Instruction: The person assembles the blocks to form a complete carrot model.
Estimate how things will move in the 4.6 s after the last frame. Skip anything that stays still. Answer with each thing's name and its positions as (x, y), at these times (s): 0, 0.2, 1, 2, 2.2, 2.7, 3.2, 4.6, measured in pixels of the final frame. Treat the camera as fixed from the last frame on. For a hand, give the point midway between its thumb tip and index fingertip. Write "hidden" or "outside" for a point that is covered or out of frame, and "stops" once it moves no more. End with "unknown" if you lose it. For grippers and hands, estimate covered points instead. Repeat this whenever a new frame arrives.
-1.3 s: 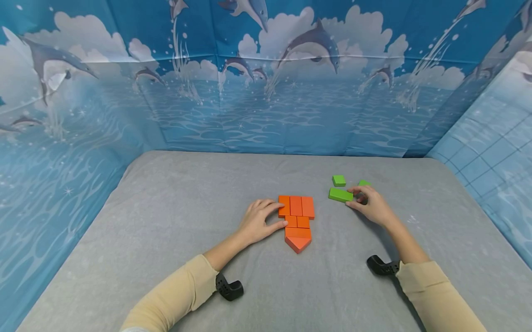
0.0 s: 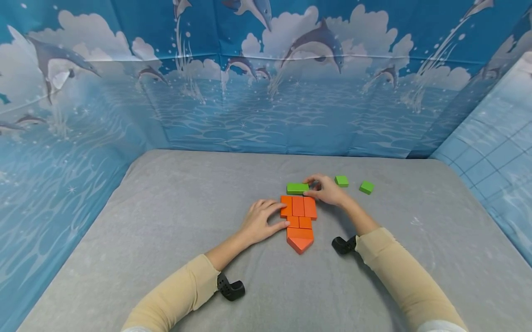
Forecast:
small green square block: (342, 181) (342, 181) (342, 181) (342, 181) (342, 181) (341, 181) (342, 181) (311, 185)
right hand: (311, 189) (312, 188) (311, 190) (338, 170) (348, 171) (352, 178) (351, 180) (321, 185)

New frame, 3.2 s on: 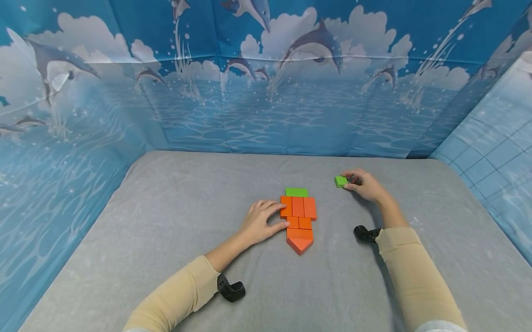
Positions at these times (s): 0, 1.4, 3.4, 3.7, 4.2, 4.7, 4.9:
small green square block: (342, 182) (310, 186) stops
small green square block: (366, 187) (366, 187) (367, 187) (367, 187) (345, 178) (307, 175) (296, 176)
right hand: (351, 180) (321, 186) (376, 185) (376, 186) (354, 176) (315, 174) (305, 176)

